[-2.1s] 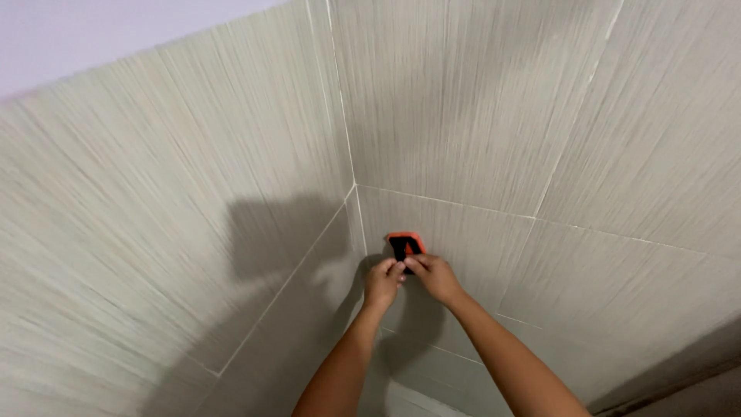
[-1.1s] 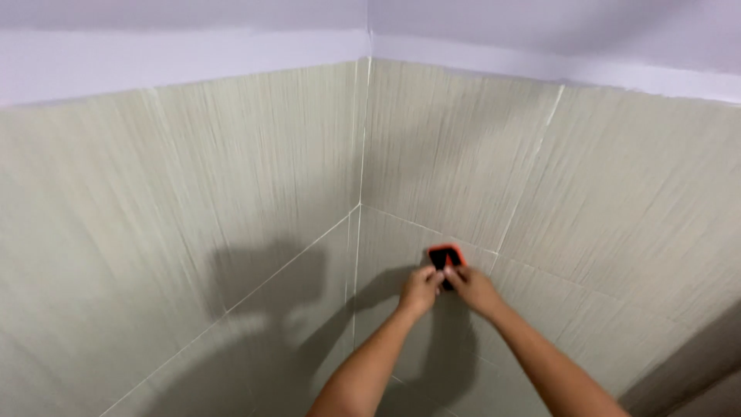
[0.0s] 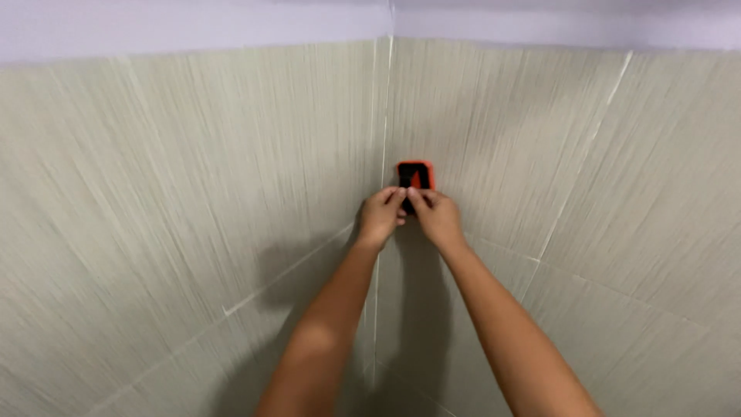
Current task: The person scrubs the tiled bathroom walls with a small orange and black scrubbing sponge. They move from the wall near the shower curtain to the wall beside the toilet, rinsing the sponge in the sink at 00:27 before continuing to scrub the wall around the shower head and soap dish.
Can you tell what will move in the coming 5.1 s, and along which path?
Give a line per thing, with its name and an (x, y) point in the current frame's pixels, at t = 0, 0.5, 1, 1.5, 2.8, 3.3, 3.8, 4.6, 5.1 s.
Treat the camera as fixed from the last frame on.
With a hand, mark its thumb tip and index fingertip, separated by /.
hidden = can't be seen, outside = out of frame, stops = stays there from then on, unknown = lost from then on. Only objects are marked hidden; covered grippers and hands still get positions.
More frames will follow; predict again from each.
orange and black scrubbing sponge: (416, 185) (387, 241) (398, 282) (437, 260) (348, 160) (358, 156) (368, 81) (301, 160) (287, 263)
left hand: (403, 191)/(405, 192) (377, 247)/(380, 250) (388, 289)/(391, 293) (426, 268)/(428, 270) (360, 171)/(358, 178) (375, 163)/(370, 167) (381, 85)/(374, 92) (313, 173)/(309, 176) (296, 281)/(294, 279)
right hand: (408, 188)/(411, 195) (382, 252)/(384, 248) (397, 293)/(397, 287) (433, 279)/(434, 271) (360, 178)/(349, 175) (367, 172)/(363, 168) (374, 103)/(373, 99) (310, 181)/(310, 179) (302, 277)/(301, 272)

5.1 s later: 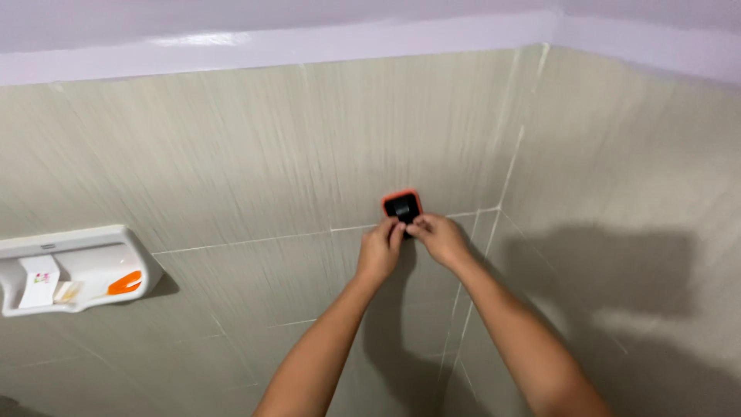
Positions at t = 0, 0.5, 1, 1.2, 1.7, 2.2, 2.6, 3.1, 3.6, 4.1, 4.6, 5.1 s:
orange and black scrubbing sponge: (403, 212) (389, 251) (371, 283) (357, 297) (332, 325) (330, 321) (335, 282) (336, 232) (278, 199) (252, 276) (251, 335) (275, 364)
left hand: (402, 225)/(403, 224) (387, 265)/(388, 265) (369, 300)/(371, 300) (354, 313)/(358, 314) (327, 341)/(333, 346) (329, 332)/(333, 341) (335, 294)/(338, 303) (332, 238)/(339, 247) (281, 210)/(286, 211) (248, 289)/(257, 287) (242, 355)/(250, 350) (270, 383)/(275, 383)
right hand: (409, 226)/(412, 223) (394, 266)/(397, 259) (376, 299)/(378, 289) (357, 313)/(359, 304) (334, 340)/(333, 335) (337, 333)/(333, 330) (346, 297)/(343, 284) (344, 242)/(337, 227) (277, 218)/(267, 202) (248, 295)/(240, 286) (247, 359)/(242, 348) (274, 381)/(265, 386)

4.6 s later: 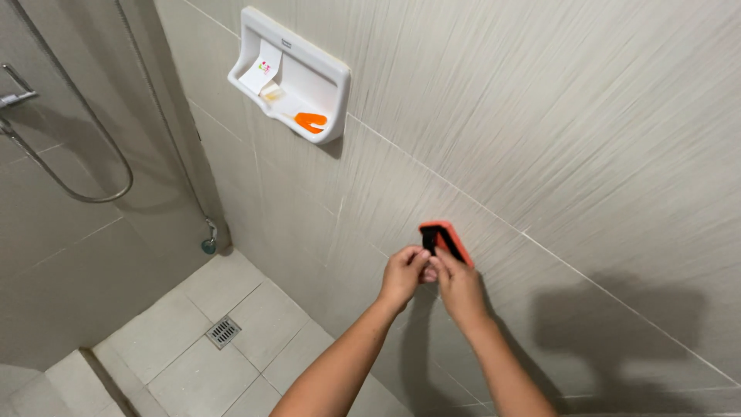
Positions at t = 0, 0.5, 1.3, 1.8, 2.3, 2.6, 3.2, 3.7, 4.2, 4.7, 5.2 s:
orange and black scrubbing sponge: (446, 247) (431, 280) (515, 194) (573, 88) (500, 153) (454, 197) (425, 247) (438, 255) (512, 199) (480, 126) (405, 173)
left hand: (425, 254)/(431, 255) (413, 288)/(416, 292) (507, 203)/(502, 214) (548, 99)/(549, 118) (480, 164)/(481, 177) (433, 204)/(436, 209) (408, 253)/(415, 263) (432, 265)/(430, 272) (502, 201)/(495, 216) (463, 126)/(457, 147) (390, 176)/(386, 196)
right hand: (433, 262)/(434, 249) (423, 293)/(414, 288) (509, 208)/(511, 194) (558, 104)/(555, 88) (488, 170)/(490, 157) (439, 213)/(440, 201) (413, 261)/(410, 254) (431, 275)/(428, 263) (498, 229)/(503, 210) (469, 159)/(468, 134) (398, 200)/(396, 184)

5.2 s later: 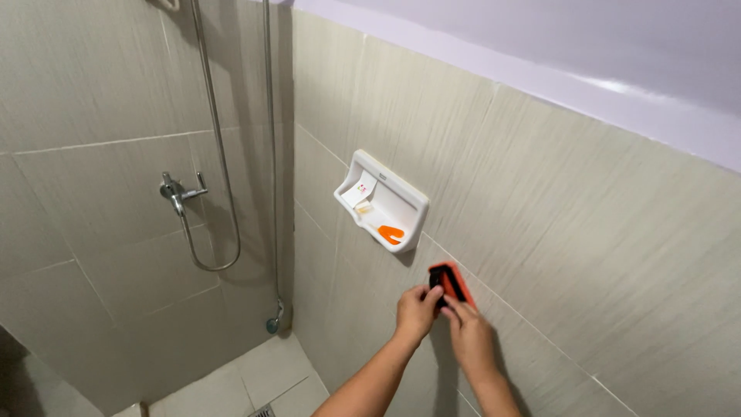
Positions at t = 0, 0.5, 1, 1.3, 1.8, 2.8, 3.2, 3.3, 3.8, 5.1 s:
orange and black scrubbing sponge: (452, 286) (420, 325) (444, 323) (481, 256) (501, 192) (413, 248) (377, 275) (371, 279) (342, 295) (332, 267)
left hand: (439, 288)/(434, 305) (409, 326)/(411, 338) (437, 324)/(438, 332) (481, 260)/(469, 266) (499, 201)/(493, 208) (408, 257)/(404, 265) (371, 281)/(368, 287) (364, 286)/(365, 289) (338, 307)/(332, 299) (326, 286)/(318, 267)
right hand: (445, 310)/(444, 295) (416, 344)/(415, 336) (443, 344)/(442, 335) (480, 279)/(481, 271) (500, 215)/(499, 205) (407, 273)/(410, 262) (386, 310)/(389, 303) (379, 312)/(383, 307) (337, 306)/(339, 299) (323, 280)/(321, 271)

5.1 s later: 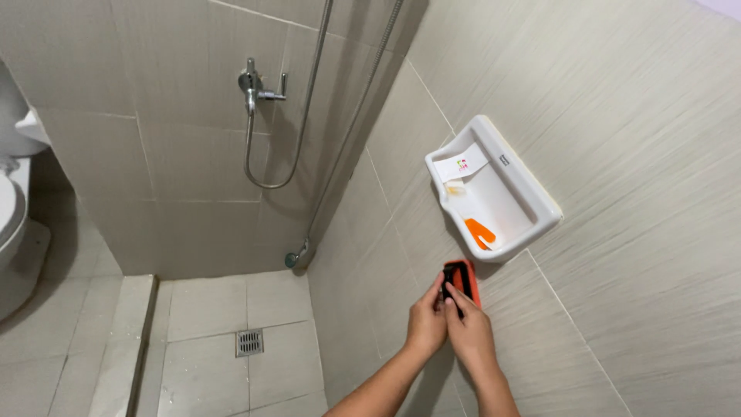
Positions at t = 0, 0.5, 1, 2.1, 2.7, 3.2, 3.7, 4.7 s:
orange and black scrubbing sponge: (461, 285) (441, 273) (438, 274) (483, 242) (442, 234) (468, 230) (496, 178) (466, 199)
left hand: (443, 303)/(440, 273) (433, 287)/(426, 265) (432, 286)/(424, 268) (468, 259)/(468, 231) (434, 247)/(432, 229) (459, 237)/(454, 216) (478, 186)/(483, 160) (455, 198)/(458, 179)
right hand: (447, 300)/(445, 283) (436, 285)/(429, 273) (434, 286)/(429, 277) (476, 259)/(472, 245) (440, 246)/(434, 238) (463, 249)/(461, 233) (484, 208)/(486, 182) (457, 224)/(459, 205)

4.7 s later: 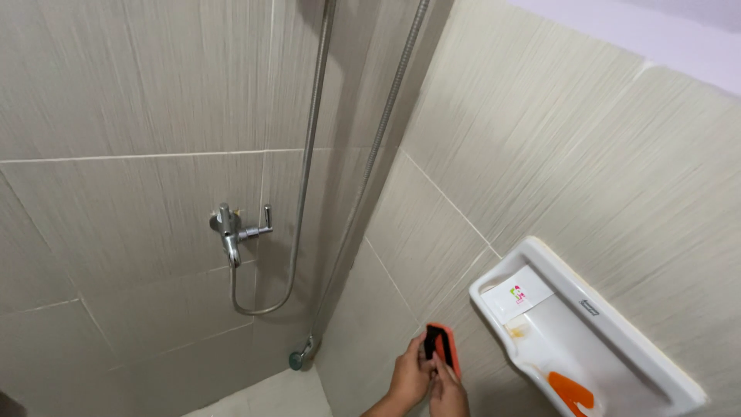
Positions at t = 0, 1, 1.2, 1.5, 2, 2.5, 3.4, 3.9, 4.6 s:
orange and black scrubbing sponge: (441, 349) (378, 248) (376, 261) (392, 260) (472, 208) (486, 156) (452, 249) (397, 312) (362, 337)
left hand: (429, 359)/(427, 331) (371, 255)/(362, 242) (368, 266)/(363, 255) (386, 264)/(382, 248) (460, 214)/(460, 199) (476, 160)/(469, 154) (443, 262)/(444, 256) (387, 325)/(393, 318) (351, 352)/(357, 347)
right hand: (439, 377)/(434, 350) (382, 279)/(373, 249) (380, 288)/(371, 262) (395, 290)/(389, 260) (428, 240)/(469, 215) (479, 205)/(482, 159) (452, 285)/(452, 261) (399, 342)/(402, 321) (367, 361)/(367, 345)

